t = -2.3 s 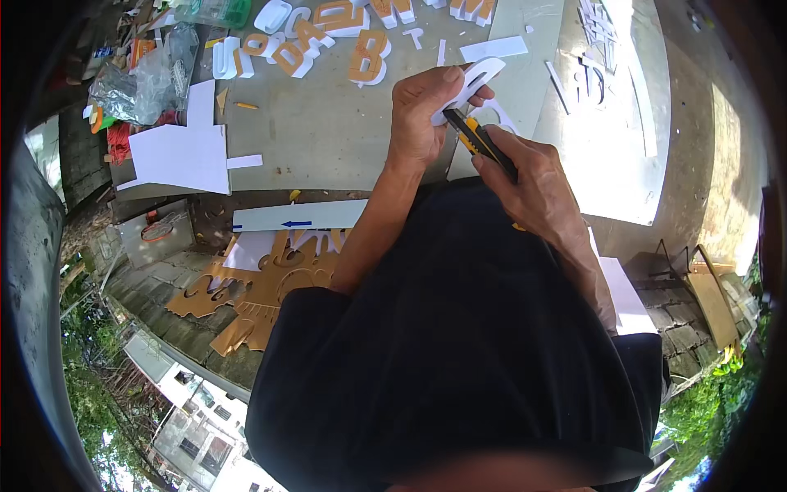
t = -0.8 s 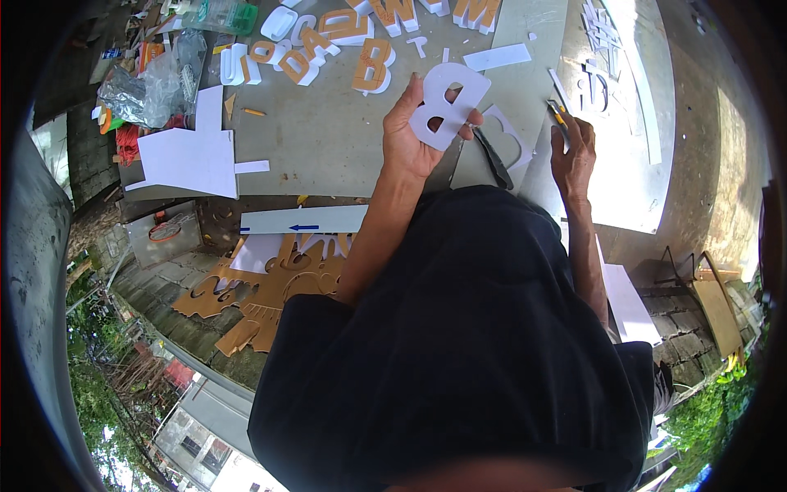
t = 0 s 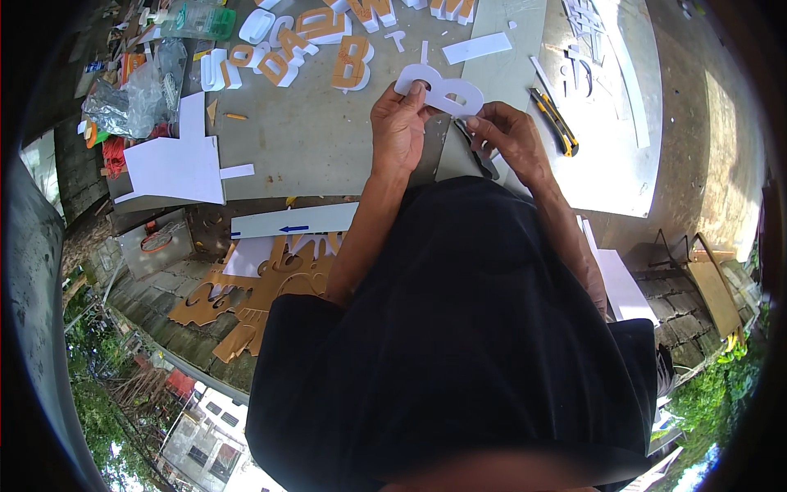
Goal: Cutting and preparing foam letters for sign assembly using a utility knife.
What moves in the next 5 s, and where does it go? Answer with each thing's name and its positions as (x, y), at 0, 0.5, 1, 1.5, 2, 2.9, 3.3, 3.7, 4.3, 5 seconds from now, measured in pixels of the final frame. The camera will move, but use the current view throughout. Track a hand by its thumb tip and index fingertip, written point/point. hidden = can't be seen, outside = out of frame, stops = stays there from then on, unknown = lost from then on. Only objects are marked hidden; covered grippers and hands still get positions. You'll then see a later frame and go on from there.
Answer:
flat white foam letter B: (439, 92) (426, 106) (432, 119) (416, 116) (418, 109) (413, 103) (412, 100) (423, 92) (436, 124) (446, 112)
dark gray folded sandpaper: (477, 149) (477, 135) (467, 95) (471, 118) (456, 111) (460, 97) (455, 100) (443, 80) (475, 78) (456, 73)
left hand: (418, 90)/(425, 79) (409, 87)/(412, 67) (412, 83)/(430, 77) (405, 74)/(442, 84) (401, 92)/(412, 86) (453, 99)/(435, 79) (449, 96)/(434, 78) (460, 99)/(446, 85) (426, 92)/(443, 97) (447, 80)/(450, 82)
right hand: (471, 121)/(473, 125) (486, 145)/(490, 134) (474, 107)/(464, 91) (476, 120)/(472, 117) (503, 100)/(478, 108) (495, 116)/(489, 110) (483, 116)/(481, 78) (467, 131)/(459, 80) (493, 93)/(477, 60) (477, 112)/(466, 67)

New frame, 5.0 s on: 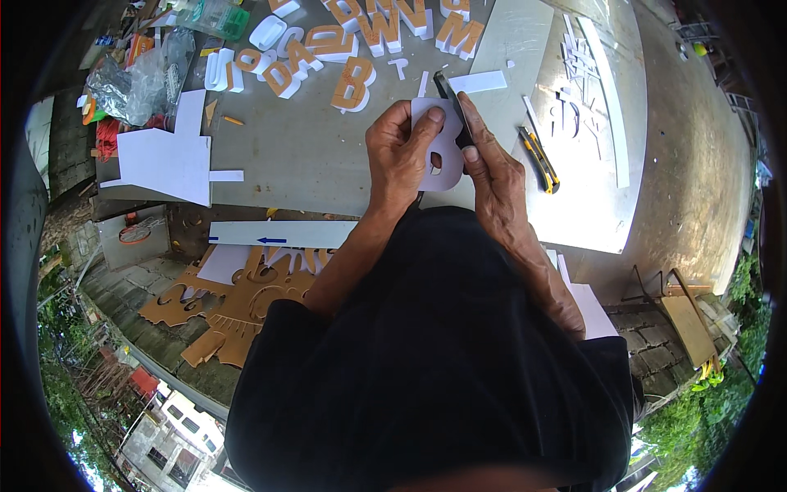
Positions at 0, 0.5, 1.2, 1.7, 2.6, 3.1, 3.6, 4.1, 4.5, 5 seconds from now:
flat white foam letter B: (438, 144) (454, 156) (413, 129) (432, 133) (417, 130) (415, 123) (404, 91) (402, 97) (427, 108) (431, 104)
dark gray folded sandpaper: (454, 109) (454, 89) (471, 101) (437, 72) (455, 122) (422, 69) (462, 101) (447, 88) (460, 105) (462, 105)
left hand: (442, 113)/(445, 116) (459, 128)/(457, 128) (403, 93)/(412, 91) (428, 92)/(432, 97) (419, 100)/(419, 100) (404, 82)/(411, 80) (395, 57)/(395, 60) (413, 87)/(407, 80) (443, 98)/(423, 90) (447, 97)/(430, 95)
right hand: (468, 147)/(462, 103) (480, 132)/(473, 94) (488, 131)/(485, 86) (454, 124)/(451, 74) (472, 151)/(462, 105) (438, 122)/(435, 63) (481, 126)/(477, 82) (453, 133)/(447, 97) (467, 139)/(455, 113) (460, 136)/(456, 117)

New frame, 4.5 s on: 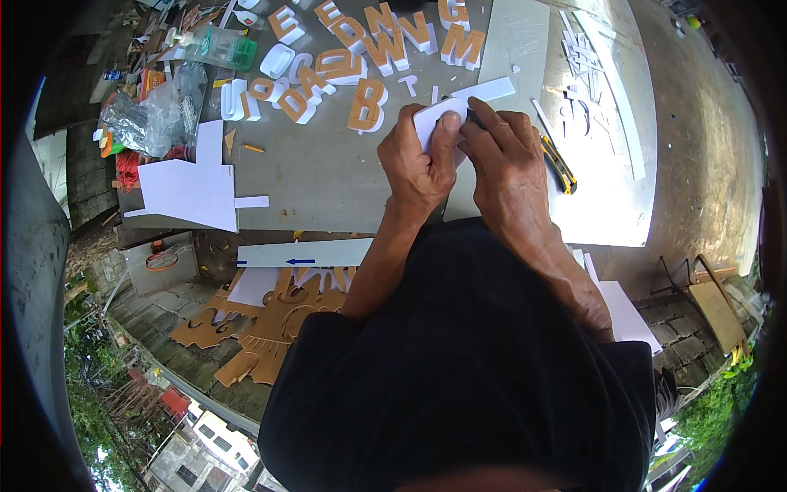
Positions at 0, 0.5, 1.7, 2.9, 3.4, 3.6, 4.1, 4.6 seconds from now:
flat white foam letter B: (440, 125) (444, 121) (425, 114) (418, 116) (435, 148) (438, 151) (445, 152) (454, 153)
dark gray folded sandpaper: (472, 119) (474, 119) (448, 106) (455, 132) (441, 91) (447, 82) (453, 91) (461, 84)
left hand: (454, 115)/(435, 108) (458, 114)/(442, 112) (409, 84)/(419, 82) (394, 81)/(406, 67) (426, 97)/(449, 95) (434, 103)/(448, 115) (444, 105)/(454, 124) (453, 119)/(471, 123)
right hand: (482, 151)/(468, 127) (476, 149)/(469, 131) (459, 166)/(454, 111) (457, 163)/(450, 110) (471, 138)/(444, 102) (474, 132)/(451, 96) (482, 136)/(459, 100) (500, 126)/(470, 97)

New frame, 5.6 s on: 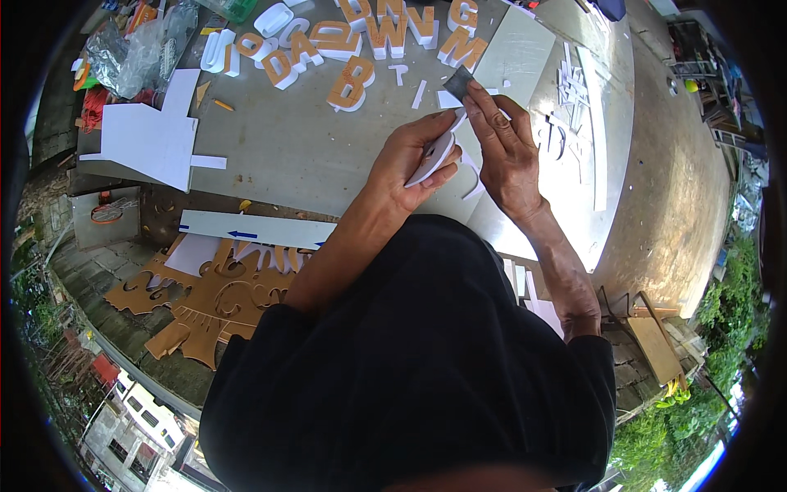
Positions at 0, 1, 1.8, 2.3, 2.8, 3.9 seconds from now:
flat white foam letter B: (437, 151) (440, 149) (414, 124) (417, 123) (422, 117) (410, 78)
dark gray folded sandpaper: (460, 86) (458, 85) (440, 140) hidden hidden (438, 127)
left hand: (441, 107)/(448, 129) (441, 106)/(453, 122) (440, 118)/(424, 112) (437, 108)/(423, 102) (443, 98)/(427, 92) (418, 48)/(420, 48)
right hand: (489, 135)/(469, 101) (489, 131)/(466, 93) (442, 156)/(443, 123) (445, 165)/(449, 125) (446, 165)/(456, 119) (446, 149)/(457, 96)

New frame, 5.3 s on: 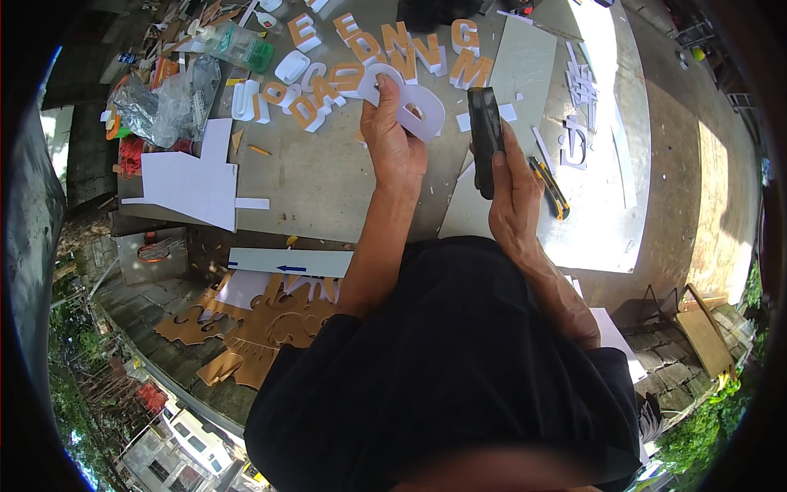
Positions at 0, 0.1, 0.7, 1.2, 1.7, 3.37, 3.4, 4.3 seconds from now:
flat white foam letter B: (403, 102) (416, 102) (446, 122) (441, 113) (444, 132) (444, 164) (444, 164) (443, 172)
dark gray folded sandpaper: (486, 140) (477, 126) (484, 115) (488, 139) (482, 98) (437, 141) (443, 138) (478, 128)
left hand: (383, 75)/(390, 72) (396, 81)/(402, 77) (464, 126)/(451, 106) (468, 105)/(449, 90) (468, 120)/(454, 108) (452, 162)/(450, 153) (451, 164)/(451, 156) (451, 173)/(449, 164)
right hand: (494, 161)/(494, 121) (488, 147)/(487, 109) (490, 130)/(485, 102) (487, 151)/(495, 110) (479, 146)/(487, 98) (471, 184)/(446, 150) (472, 181)/(450, 146) (497, 170)/(484, 133)

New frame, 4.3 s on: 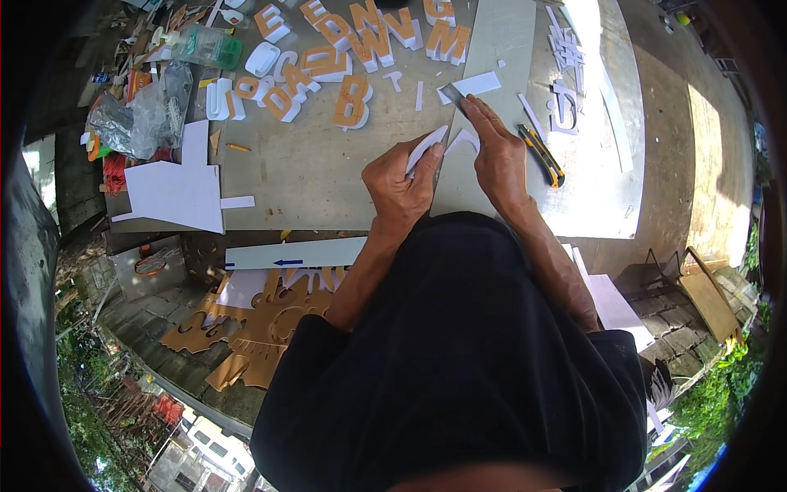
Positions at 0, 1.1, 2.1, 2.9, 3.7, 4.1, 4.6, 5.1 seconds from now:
flat white foam letter B: (425, 149) (417, 156) (362, 115) (409, 154) (452, 142) (459, 133) (432, 136) (459, 126)
dark gray folded sandpaper: (456, 98) (451, 143) (414, 161) (509, 153) stops
thick 3D letter B with orange face and white sides: (352, 101) (352, 101) (352, 101) (352, 101) (364, 100) (407, 133) (420, 141) (433, 140)
left hand: (434, 149)/(430, 140) (435, 146)/(436, 141) (346, 96)/(354, 91) (367, 138)/(391, 135) (374, 110)/(341, 83) (393, 130)/(399, 100) (411, 127)/(426, 108) (410, 125)/(429, 111)
right hand: (483, 141)/(464, 103) (475, 154)/(447, 120) (442, 178)/(427, 143) (438, 168)/(413, 149) (464, 133)/(462, 114) (461, 122)/(461, 96) (428, 148)/(428, 109) (465, 135)/(465, 103)

